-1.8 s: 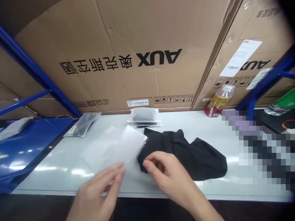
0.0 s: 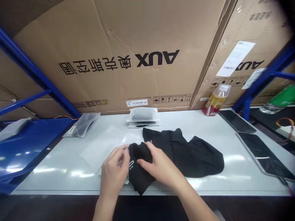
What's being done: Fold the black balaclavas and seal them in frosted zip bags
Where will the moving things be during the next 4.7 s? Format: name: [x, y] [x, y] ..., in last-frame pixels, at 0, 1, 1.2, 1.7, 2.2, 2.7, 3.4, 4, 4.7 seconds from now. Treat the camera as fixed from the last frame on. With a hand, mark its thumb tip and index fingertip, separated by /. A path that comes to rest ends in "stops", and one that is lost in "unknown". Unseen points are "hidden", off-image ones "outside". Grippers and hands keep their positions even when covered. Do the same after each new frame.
frosted zip bag: [115, 163] [120, 163] [121, 164] [122, 163] [120, 164] [122, 163] [125, 162] [128, 162] [124, 163]
folded black balaclava with white logo: [141, 167] [141, 155] [142, 156] [138, 157] [139, 158] [138, 163] [144, 154] [161, 143] [147, 156]
left hand: [128, 152]/[130, 160] [130, 157]/[133, 165] [130, 159]/[133, 167] [126, 156]/[129, 164] [128, 162]/[130, 167] [128, 165]/[128, 147] [136, 165]/[133, 146] [139, 162]/[137, 166] [129, 159]/[131, 162]
right hand: [142, 159]/[144, 155] [138, 166]/[132, 158] [140, 165]/[134, 157] [138, 165]/[133, 153] [131, 172]/[129, 164] [135, 160]/[144, 154] [140, 155]/[146, 139] [162, 140]/[162, 132] [147, 157]/[154, 138]

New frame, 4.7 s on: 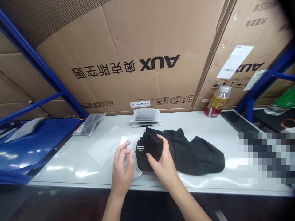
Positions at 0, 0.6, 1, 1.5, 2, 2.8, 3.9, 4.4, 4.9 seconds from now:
frosted zip bag: [128, 158] [127, 162] [127, 160] [127, 161] [126, 160] [121, 156] [121, 159] [124, 156] [124, 154]
folded black balaclava with white logo: [149, 150] [148, 157] [146, 156] [146, 156] [149, 153] [146, 161] [139, 162] [141, 158] [140, 154]
left hand: [132, 154]/[135, 157] [136, 147]/[135, 153] [139, 150]/[139, 146] [137, 154]/[138, 144] [136, 155]/[136, 151] [136, 148]/[138, 151] [131, 176]/[133, 149] [136, 171]/[133, 150] [133, 166]/[138, 165]
right hand: [149, 153]/[156, 136] [142, 164]/[142, 143] [140, 157]/[138, 144] [148, 167]/[139, 156] [145, 157]/[144, 142] [141, 146]/[145, 146] [145, 164]/[134, 156] [148, 158]/[137, 150] [144, 156]/[137, 145]

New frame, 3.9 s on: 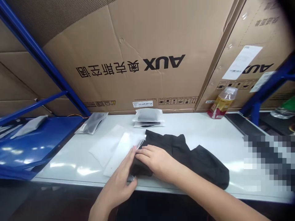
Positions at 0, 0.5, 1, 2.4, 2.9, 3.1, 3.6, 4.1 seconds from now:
frosted zip bag: [124, 158] [127, 155] [127, 153] [120, 162] [118, 164] [119, 164] [121, 165] [128, 164]
folded black balaclava with white logo: [142, 162] [143, 158] [143, 154] [140, 165] [140, 165] [140, 165] [142, 166] [144, 166]
left hand: [134, 176]/[135, 149] [138, 171]/[136, 150] [136, 166]/[140, 165] [134, 153]/[135, 143] [135, 156]/[137, 150] [134, 155]/[136, 157] [134, 156]/[130, 142] [140, 156]/[139, 142]
right hand: [147, 164]/[137, 156] [150, 159]/[139, 150] [147, 156]/[139, 145] [144, 172]/[133, 165] [143, 156]/[139, 148] [144, 156]/[142, 148] [141, 167]/[145, 163] [141, 163]/[141, 155]

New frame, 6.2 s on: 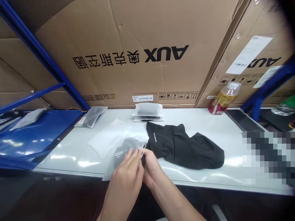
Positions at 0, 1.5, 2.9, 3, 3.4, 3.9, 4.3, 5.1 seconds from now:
frosted zip bag: [125, 158] [126, 154] [129, 163] [129, 164] [133, 161] [139, 160] [136, 159] [136, 159]
folded black balaclava with white logo: [129, 157] [127, 154] [131, 162] [131, 162] [134, 161] [140, 160] [137, 159] [137, 159]
left hand: [140, 164]/[144, 152] [131, 167]/[134, 160] [143, 132]/[142, 138] [143, 132]/[142, 138] [141, 129]/[141, 135] [141, 128]/[141, 133] stops

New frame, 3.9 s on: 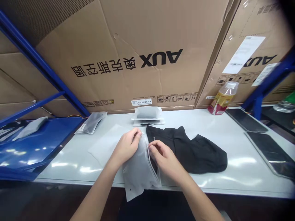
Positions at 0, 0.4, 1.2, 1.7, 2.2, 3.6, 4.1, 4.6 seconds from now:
frosted zip bag: [139, 167] [136, 166] [135, 166] [135, 161] [133, 160] [133, 161] [136, 157] [137, 158]
folded black balaclava with white logo: [140, 166] [137, 166] [136, 166] [136, 162] [135, 161] [134, 161] [136, 158] [137, 159]
left hand: [140, 133]/[140, 139] [140, 132]/[139, 138] [140, 131]/[140, 136] [146, 169]/[143, 150] [142, 170]/[137, 149] [144, 132]/[143, 134] [141, 130]/[138, 126] [139, 129]/[138, 131]
right hand: [149, 150]/[148, 149] [147, 167]/[150, 163] [143, 155]/[151, 163] [147, 161]/[149, 163] [146, 181]/[146, 192] [150, 164]/[149, 167] [145, 167]/[144, 175] [141, 171]/[141, 167]

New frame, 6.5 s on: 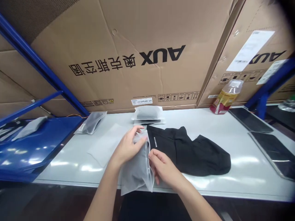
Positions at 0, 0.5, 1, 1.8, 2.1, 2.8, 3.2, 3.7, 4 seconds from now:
left hand: [145, 137]/[145, 131] [147, 150]/[152, 137] [149, 151]/[154, 141] [148, 137]/[153, 139] [140, 153]/[138, 140] [140, 164]/[139, 145] [140, 167]/[147, 151] [143, 161]/[147, 151] [150, 140]/[149, 141]
right hand: [146, 153]/[151, 163] [148, 154]/[154, 165] [152, 159]/[159, 168] [151, 164]/[156, 173] [159, 165]/[157, 163] [142, 158]/[140, 153] [153, 161]/[154, 165] [147, 160]/[152, 170] [148, 160]/[153, 169]

